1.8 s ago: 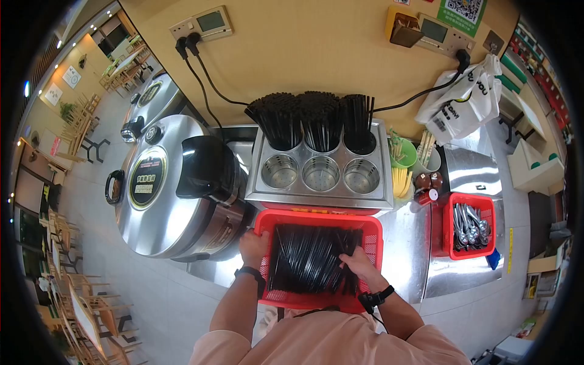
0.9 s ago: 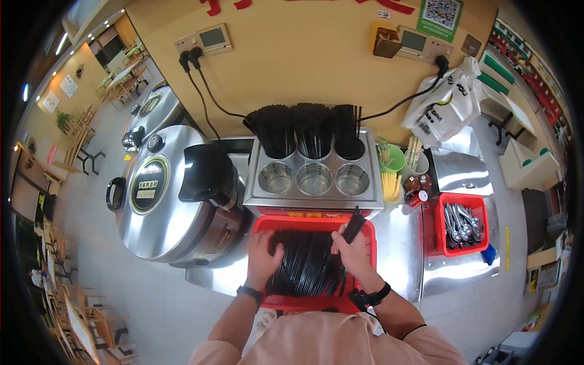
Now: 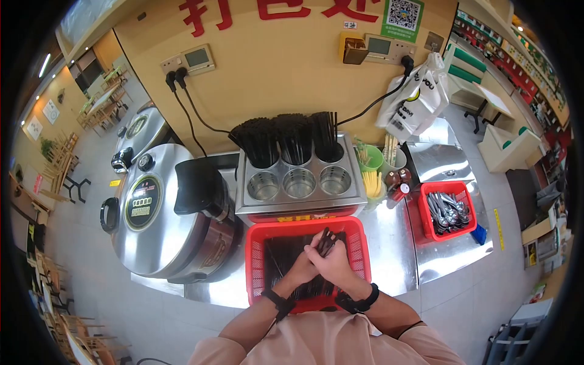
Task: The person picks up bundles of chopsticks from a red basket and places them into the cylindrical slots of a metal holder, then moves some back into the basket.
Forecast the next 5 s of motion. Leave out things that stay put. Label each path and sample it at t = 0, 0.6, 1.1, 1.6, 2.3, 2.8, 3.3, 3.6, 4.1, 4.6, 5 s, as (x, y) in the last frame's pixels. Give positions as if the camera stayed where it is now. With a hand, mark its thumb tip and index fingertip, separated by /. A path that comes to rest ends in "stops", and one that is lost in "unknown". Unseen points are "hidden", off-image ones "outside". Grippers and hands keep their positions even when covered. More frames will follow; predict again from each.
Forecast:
bundle of black chopsticks: (325, 245) (322, 246) (322, 247) (325, 247) (325, 249) (336, 256) hidden hidden hidden hidden hidden
bundle of black chopsticks: (328, 135) (328, 135) (328, 135) (328, 135) (328, 135) (328, 135) (328, 135) (328, 135) (328, 132) (330, 132) (342, 122)
left hand: (328, 263)/(327, 249) (329, 262)/(324, 242) (327, 259)/(328, 245) (321, 257)/(323, 241) (310, 273)/(305, 260) (263, 252)/(247, 234) (269, 257)/(245, 234) stops
right hand: (306, 248)/(313, 247) (303, 254)/(308, 245) (305, 259)/(302, 242) (303, 253)/(302, 253) (318, 247)/(317, 249) (331, 255)/(334, 254) (328, 258)/(340, 263) (327, 223)/(336, 223) (325, 136)/(330, 129) (325, 132)/(329, 131) (340, 108)/(340, 112)

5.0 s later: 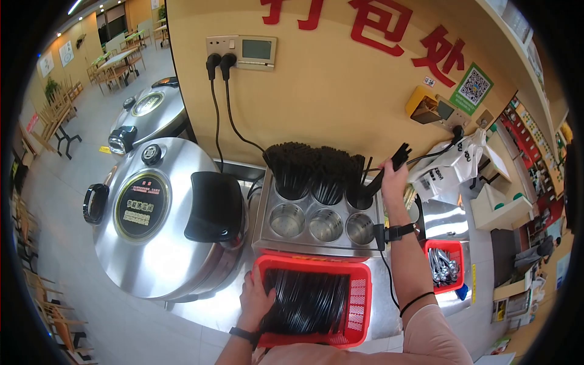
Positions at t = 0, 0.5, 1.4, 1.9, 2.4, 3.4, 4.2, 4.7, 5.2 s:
bundle of black chopsticks: (385, 173) (406, 236) (342, 286) (341, 295) (322, 297) (327, 302) (320, 304) (324, 299) (327, 295)
left hand: (273, 292)/(254, 265) (274, 292)/(254, 264) (337, 308)/(334, 303) (337, 302)/(342, 290) (316, 303)/(318, 297) (323, 304)/(327, 297) (318, 307)/(321, 294) (320, 302)/(323, 292) (324, 298)/(328, 289)
right hand: (388, 159)/(385, 162) (409, 223)/(406, 228) (337, 287)/(340, 286) (333, 296)/(337, 292) (318, 300)/(320, 296) (319, 304)/(322, 300) (315, 308)/(317, 291) (317, 300)/(318, 288) (317, 296)/(319, 290)

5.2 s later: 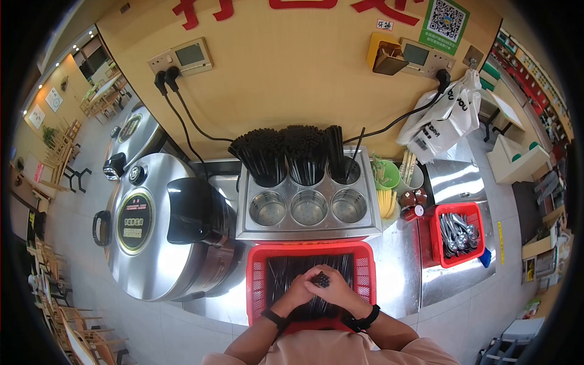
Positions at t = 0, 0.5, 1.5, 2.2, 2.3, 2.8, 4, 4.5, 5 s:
bundle of black chopsticks: (321, 280) (329, 277) (349, 257) (346, 261) stops
left hand: (321, 284)/(325, 274) (327, 289)/(329, 279) (333, 285)/(333, 274) (339, 294)/(334, 286) (339, 296)/(333, 288) (332, 300)/(325, 287) (304, 276)/(306, 280) (309, 279)/(309, 280) (311, 282)/(310, 279)
right hand: (307, 284)/(309, 277) (312, 284)/(314, 282) (328, 270)/(323, 266) (328, 269)/(335, 273) stops

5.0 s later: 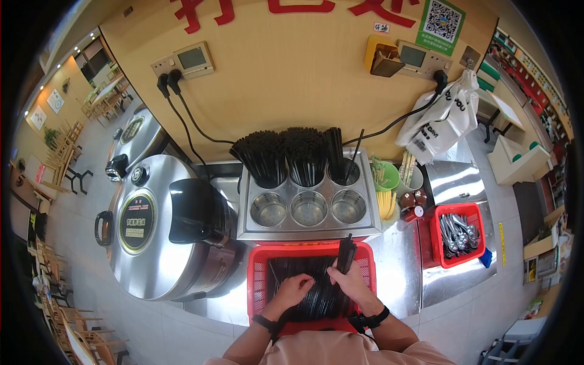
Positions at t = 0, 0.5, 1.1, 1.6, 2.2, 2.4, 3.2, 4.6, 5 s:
bundle of black chopsticks: (344, 259) (343, 257) (345, 256) (345, 258) (341, 264) (340, 266) (349, 280) hidden hidden
left hand: (312, 282)/(311, 279) (312, 283)/(312, 279) (318, 275)/(322, 272) (339, 289)/(335, 285) (335, 278)/(335, 270) (333, 283)/(333, 270) (275, 274)/(270, 264) (255, 261)/(259, 262) (254, 261)/(258, 262)
right hand: (329, 270)/(333, 275) (328, 267)/(331, 270) (328, 261)/(330, 266) (326, 265)/(325, 268) (327, 268)/(329, 263) (323, 268)/(326, 266) (342, 271)/(345, 265) (324, 160)/(331, 145) (329, 154)/(334, 150)

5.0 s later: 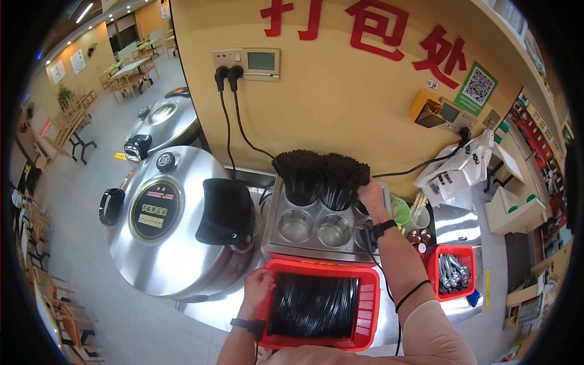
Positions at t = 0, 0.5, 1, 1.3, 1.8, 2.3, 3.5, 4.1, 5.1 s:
bundle of black chopsticks: (364, 184) (384, 182) (410, 192) (406, 195) (419, 208) (364, 292) hidden hidden hidden
right hand: (357, 183)/(362, 181) (380, 175)/(381, 175) (417, 178)/(418, 181) (413, 182)/(412, 184) (429, 193)/(430, 193) (354, 288)/(354, 290) (353, 294)/(356, 285) (338, 202)/(356, 185) (349, 174)/(355, 173)

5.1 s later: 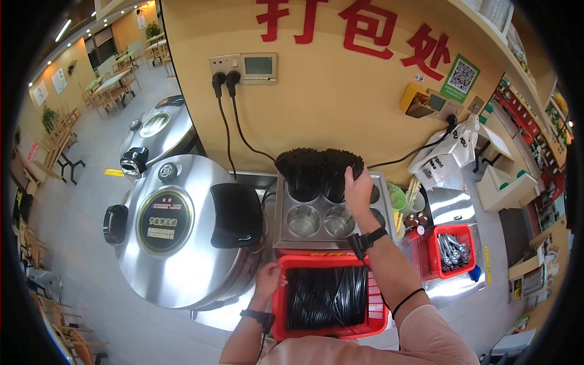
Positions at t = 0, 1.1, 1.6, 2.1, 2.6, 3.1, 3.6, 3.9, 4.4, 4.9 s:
bundle of black chopsticks: (353, 173) (392, 254) (378, 269) (380, 269) (382, 289) (398, 296) (404, 295) (401, 298) (373, 308) hidden
left hand: (279, 266)/(283, 267) outside (286, 295)/(289, 270) (139, 309)/(151, 270) (179, 343)/(171, 304) outside/(218, 348) outside outside outside outside
right hand: (350, 167)/(354, 165) (396, 241)/(399, 240) (382, 258)/(384, 255) (384, 258)/(384, 257) (385, 276)/(384, 276) (400, 285)/(400, 285) (404, 285)/(403, 284) (401, 289)/(400, 286) (369, 302)/(369, 298) (340, 307)/(344, 292)

